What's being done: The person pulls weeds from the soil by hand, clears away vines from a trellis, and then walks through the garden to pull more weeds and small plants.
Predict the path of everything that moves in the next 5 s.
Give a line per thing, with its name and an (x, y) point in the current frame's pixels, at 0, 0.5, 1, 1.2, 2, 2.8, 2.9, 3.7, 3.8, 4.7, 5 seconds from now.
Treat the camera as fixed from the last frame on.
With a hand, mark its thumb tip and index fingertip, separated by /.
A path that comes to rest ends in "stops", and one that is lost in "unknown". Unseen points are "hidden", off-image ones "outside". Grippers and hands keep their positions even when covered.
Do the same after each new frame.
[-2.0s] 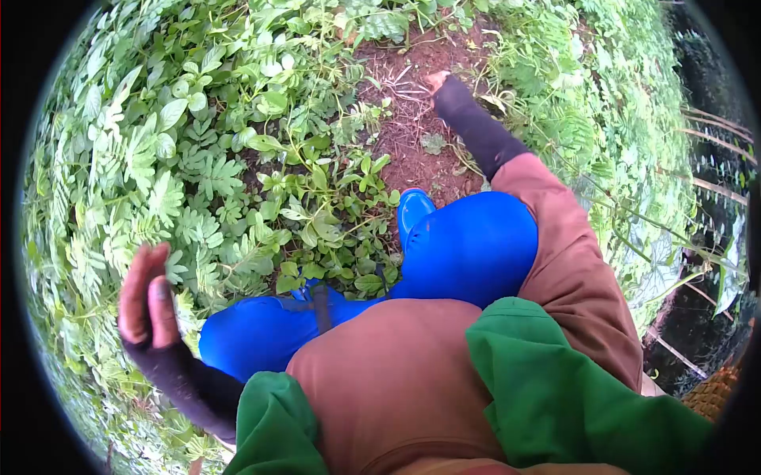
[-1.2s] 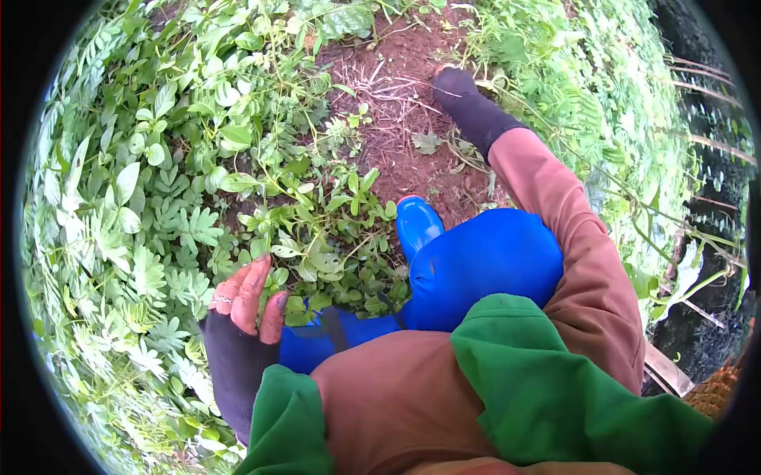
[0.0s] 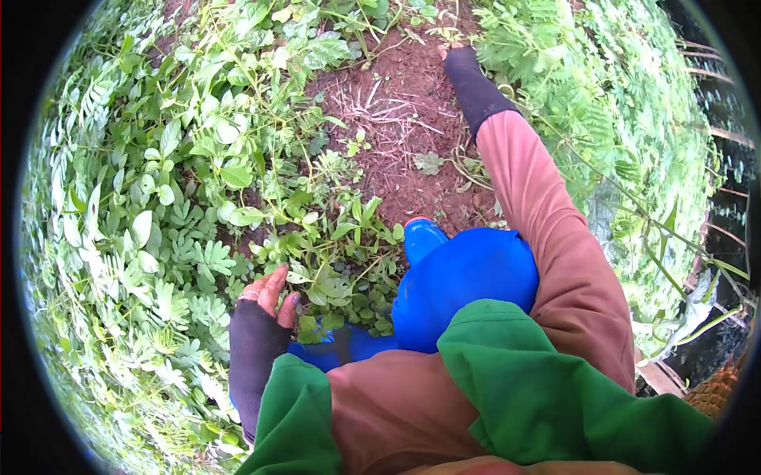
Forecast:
leafy weed clump: (446, 21) (446, 21) (418, 12) (414, 13) (395, 11) (434, 82) (411, 150) hidden hidden hidden hidden
long climbing gourd vine with broad leaves: (636, 208) (636, 208) (636, 208) (636, 208) (636, 208) (636, 208) (636, 208) (636, 208) (636, 208) (636, 208) (618, 193)
left hand: (293, 298)/(283, 268) (300, 281)/(291, 251) (304, 272)/(295, 242) (306, 269)/(298, 238) (304, 273)/(296, 244) (356, 241)/(360, 220) (363, 205)/(392, 206) unknown
right hand: (438, 50)/(449, 52) (433, 29)/(440, 27) (409, 24)/(415, 20) (416, 19)/(419, 21) (395, 13)/(401, 14) (422, 133)/(416, 135) (385, 192)/(386, 182) (457, 202)/(450, 197) (491, 164)/(486, 158) (488, 124)/(497, 127) (507, 109)/(512, 112)

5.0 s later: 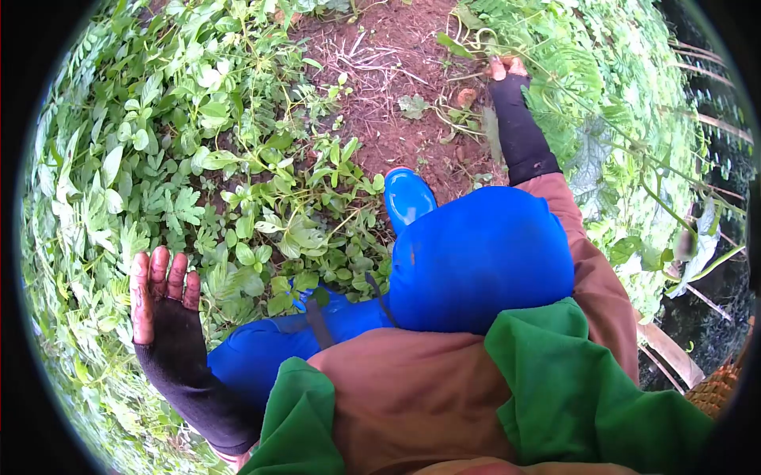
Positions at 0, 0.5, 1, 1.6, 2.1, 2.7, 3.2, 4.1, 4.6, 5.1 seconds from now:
long climbing gourd vine with broad leaves: (609, 133) (620, 151) (620, 145) (619, 146) (616, 140) (611, 143) (621, 148) (621, 148) (600, 32) (599, 49)
left hand: (133, 286)/(146, 251) (261, 272)/(266, 245) (229, 262)/(236, 232) (230, 262)/(237, 232) unknown
right hand: (492, 60)/(498, 64) (449, 160)/(450, 159) (479, 128)/(492, 118) (471, 114)/(484, 101) (475, 111)/(484, 98) (485, 139)/(486, 130) (497, 102)/(501, 96) (426, 123)/(426, 121) (511, 78)/(518, 71) (552, 111)/(558, 110)

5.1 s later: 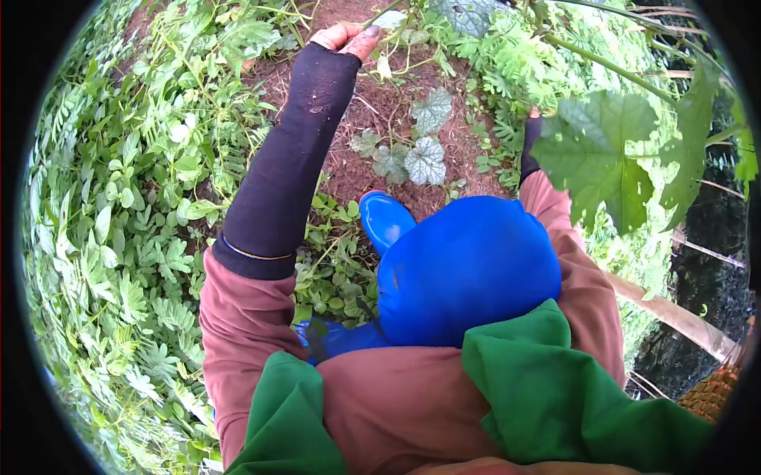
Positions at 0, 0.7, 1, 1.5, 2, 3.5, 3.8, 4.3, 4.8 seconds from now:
long climbing gourd vine with broad leaves: (523, 24) (536, 40) (531, 40) (542, 40) (542, 28) (577, 121) stops
left hand: (376, 36)/(373, 40) (384, 34)/(379, 37) (378, 43)/(374, 45) (384, 33)/(383, 33) (388, 25)/(387, 27) (212, 300)/(211, 276) (219, 298)/(219, 277) (220, 298)/(221, 275) (223, 299)/(225, 275)
right hand: (516, 104)/(521, 102) (468, 137)/(469, 135) (481, 159)/(485, 158) (452, 118)/(452, 113) (445, 84)/(445, 85) (392, 126)/(397, 118) (447, 124)/(450, 120) (454, 161)/(459, 159) (447, 200)/(468, 186)

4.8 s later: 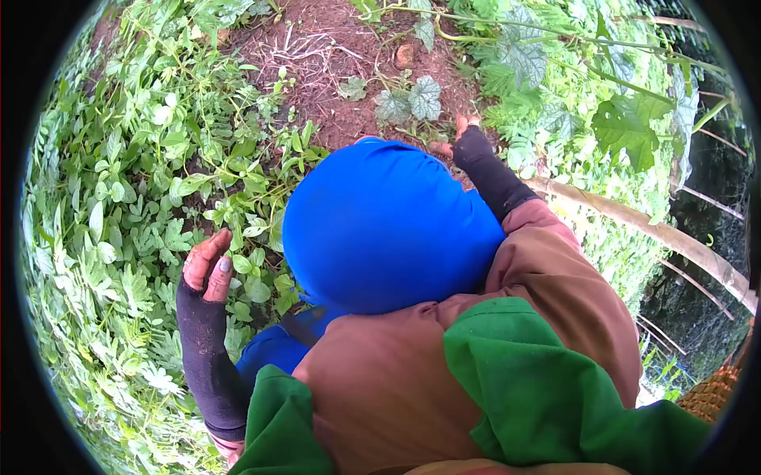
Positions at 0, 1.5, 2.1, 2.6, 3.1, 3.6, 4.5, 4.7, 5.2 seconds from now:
small handful of weeds: hidden (471, 65) hidden (148, 454) hidden hidden hidden hidden hidden
left hand: (225, 260)/(225, 235) (224, 259)/(218, 233) (285, 286)/(280, 268) (261, 238)/(260, 219) (262, 203)/(260, 190) (221, 211)/(223, 198) (174, 37)/(168, 22) (157, 67)/(152, 56) (158, 109)/(150, 102)
right hand: (441, 138)/(461, 123) (460, 83)/(465, 76) (67, 93)/(71, 82) (108, 397)/(103, 383) (158, 41)/(182, 19) (255, 41)/(257, 32) outside (247, 4)/outside (239, 1)/(232, 3)

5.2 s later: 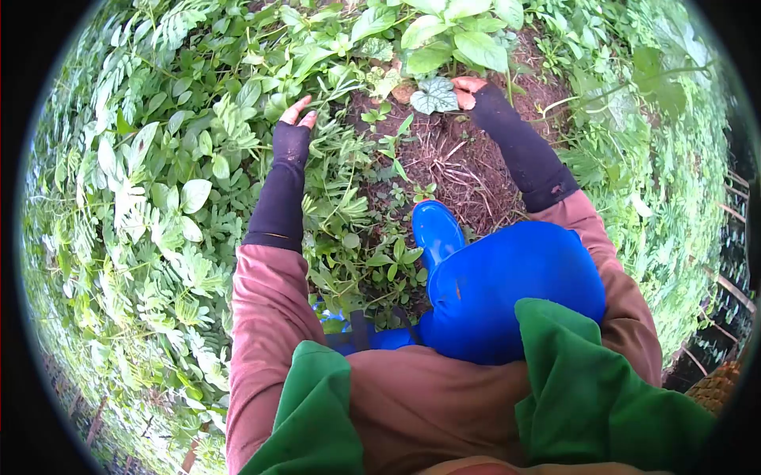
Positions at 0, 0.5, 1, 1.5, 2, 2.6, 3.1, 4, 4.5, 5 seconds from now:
short gourd vine with pale and yellowed leaves: (426, 88) (436, 72) (436, 72) (436, 72) (436, 72) (436, 72) (436, 72) (420, 126) (428, 113) (391, 129)
left hand: (313, 115)/(309, 98) (293, 92)/(295, 84) (352, 105)/(372, 95) (345, 272)/(356, 242) (321, 263)/(331, 234) (321, 262)/(329, 233) (317, 278)/(326, 245) (306, 284)/(315, 250) (319, 275)/(328, 243) (322, 275)/(327, 245)
right hand: (452, 92)/(444, 82) (498, 65)/(502, 61) (460, 39)/(461, 34) (490, 30)/(498, 28) (489, 39)/(491, 35) (499, 48)/(501, 48) outside (427, 113)/(433, 97) (430, 131)/(436, 112) (396, 151)/(395, 144)

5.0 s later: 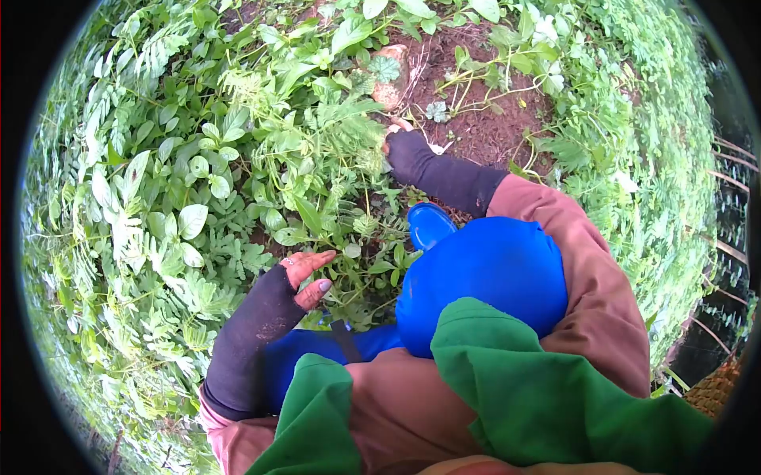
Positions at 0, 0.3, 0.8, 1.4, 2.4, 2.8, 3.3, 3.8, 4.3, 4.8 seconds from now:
short gourd vine with pale and yellowed leaves: (378, 137) (379, 139) (369, 118) (397, 96) (424, 97) (371, 100) (355, 81) (427, 48) (279, 44) hidden
left hand: (328, 286)/(329, 257) (328, 287)/(329, 257) (326, 289)/(328, 259) (387, 181)/(391, 163) (355, 101)/(358, 96) (368, 106)/(371, 97) (385, 112)/(401, 95) (307, 101)/(327, 88) (211, 128)/(245, 99) (463, 334)/(450, 217)
right hand: (386, 158)/(384, 151) (388, 149)/(383, 144) (381, 124)/(375, 114) (404, 110)/(404, 100) (413, 118)/(394, 99) (312, 77)/(301, 84) (320, 79)/(303, 73) (487, 64)/(475, 70) outside unknown

